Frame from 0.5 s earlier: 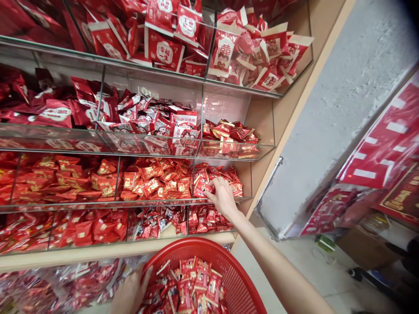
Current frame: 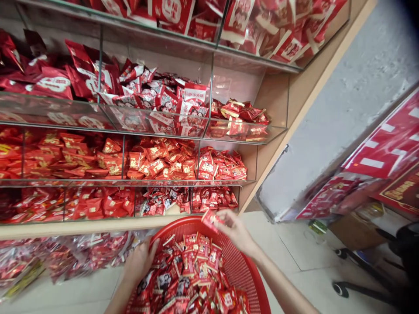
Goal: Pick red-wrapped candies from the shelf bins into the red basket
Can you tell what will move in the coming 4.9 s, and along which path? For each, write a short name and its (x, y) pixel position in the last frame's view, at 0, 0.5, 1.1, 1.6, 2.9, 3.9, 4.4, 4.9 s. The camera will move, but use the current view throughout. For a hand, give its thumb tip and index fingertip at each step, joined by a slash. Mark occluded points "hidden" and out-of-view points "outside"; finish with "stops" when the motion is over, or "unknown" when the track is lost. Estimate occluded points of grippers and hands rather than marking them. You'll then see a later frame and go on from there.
red plastic basket: (196, 275) (194, 275) (198, 264) (199, 258) (195, 280) (196, 273) (200, 269) (200, 267)
red-wrapped candy: (213, 222) (196, 259) hidden hidden hidden hidden hidden hidden
red-wrapped candy: hidden hidden hidden (211, 168) (205, 247) hidden hidden hidden
red-wrapped candy: hidden hidden hidden hidden hidden hidden (221, 169) (226, 185)
right hand: (216, 224)/(216, 219) (197, 264)/(195, 258) (211, 173)/(211, 166) (208, 173)/(209, 164) (204, 248)/(207, 246) (207, 221)/(212, 231) (221, 175)/(217, 166) (232, 180)/(228, 172)

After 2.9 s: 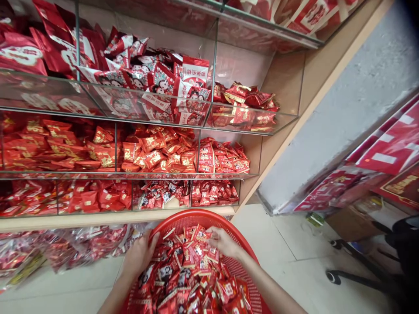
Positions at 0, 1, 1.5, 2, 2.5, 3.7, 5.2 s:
red plastic basket: (194, 270) (196, 264) (199, 260) (200, 258) (193, 260) (193, 275) (193, 265)
red-wrapped candy: hidden hidden (223, 160) (228, 178) (211, 217) (211, 242) hidden
left hand: (157, 234)/(154, 233) (156, 234)/(154, 234) (155, 233)/(153, 233) (155, 234)/(154, 233) (155, 230)/(157, 231) (209, 252)/(198, 262) (163, 223)/(164, 225)
right hand: (204, 241)/(207, 238) (208, 214)/(212, 224) (222, 167)/(218, 158) (235, 172)/(231, 164) (215, 211)/(212, 206) (217, 235)/(217, 235) (244, 253)/(237, 249)

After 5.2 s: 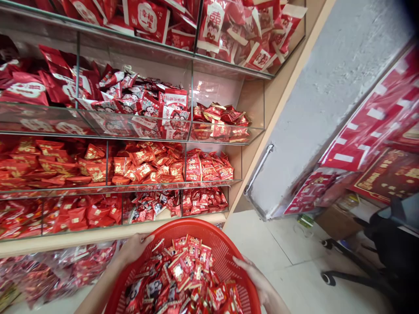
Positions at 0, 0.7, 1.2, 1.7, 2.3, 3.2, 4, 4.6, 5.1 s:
red plastic basket: (185, 276) (186, 267) (186, 266) (187, 265) (187, 273) (186, 272) (186, 267) stops
red-wrapped candy: hidden hidden (225, 172) (225, 172) (209, 208) (201, 252) hidden hidden hidden
red-wrapped candy: hidden hidden hidden hidden hidden hidden (194, 168) (194, 168) (208, 171)
left hand: (154, 236)/(156, 238) (166, 224)/(162, 233) stops
right hand: (234, 258)/(228, 255) (239, 215)/(238, 210) (229, 177)/(227, 178) (230, 174)/(226, 174) (218, 207)/(217, 208) (197, 245)/(199, 241) (204, 174)/(205, 181) (203, 172)/(204, 177) (215, 165)/(218, 170)

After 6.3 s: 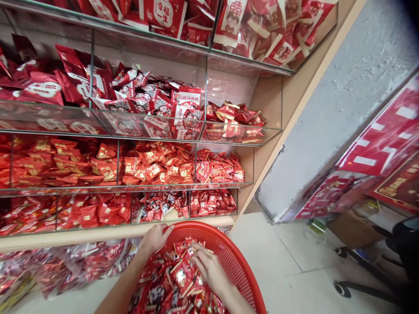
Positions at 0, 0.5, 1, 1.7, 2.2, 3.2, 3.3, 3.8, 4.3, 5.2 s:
red plastic basket: (195, 279) (195, 272) (193, 266) (193, 263) (196, 267) (192, 278) (191, 277) (194, 269) (197, 268) (193, 278)
red-wrapped candy: hidden hidden hidden (203, 169) (210, 173) (192, 249) (191, 249) hidden hidden hidden
red-wrapped candy: hidden hidden hidden hidden hidden hidden hidden hidden (211, 170) (211, 220)
right hand: (195, 257)/(190, 262) (183, 271)/(178, 274) (208, 209)/(200, 203) (207, 172)/(204, 175) (220, 172)/(222, 173) (196, 242)/(195, 240) (194, 241)/(193, 241) (189, 226)/(187, 225) (209, 168)/(211, 173) (220, 221)/(222, 223)

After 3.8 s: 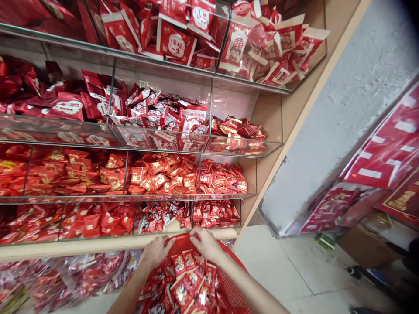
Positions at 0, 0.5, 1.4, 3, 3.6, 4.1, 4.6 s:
red plastic basket: (196, 286) (199, 285) (195, 297) (197, 286) (197, 284) (198, 286) (197, 298)
red-wrapped candy: hidden (215, 180) (215, 232) (211, 271) hidden hidden hidden
red-wrapped candy: hidden hidden hidden hidden (240, 184) (238, 185) (209, 231)
right hand: (192, 238)/(190, 237) (213, 179)/(215, 184) (225, 233)/(226, 236) (217, 268)/(212, 266) (239, 181)/(246, 180) (236, 180)/(245, 180) (209, 234)/(215, 234)

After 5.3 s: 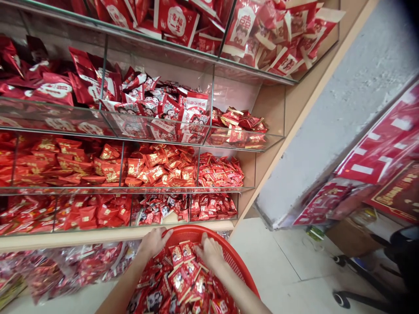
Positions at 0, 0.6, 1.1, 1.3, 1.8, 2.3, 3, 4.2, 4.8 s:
red plastic basket: (193, 281) (194, 271) (193, 273) (193, 277) (191, 288) (191, 289) (194, 282) (193, 270) (194, 272)
red-wrapped candy: hidden (239, 174) (240, 174) (234, 191) (199, 247) (199, 250) (199, 250) hidden hidden
right hand: (199, 245)/(203, 239) (241, 173)/(241, 171) (248, 177)/(246, 179) (242, 198)/(240, 200) (206, 249)/(209, 256) (200, 277)/(205, 279) (203, 248)/(205, 266) (225, 174)/(224, 178) (216, 174)/(222, 174)

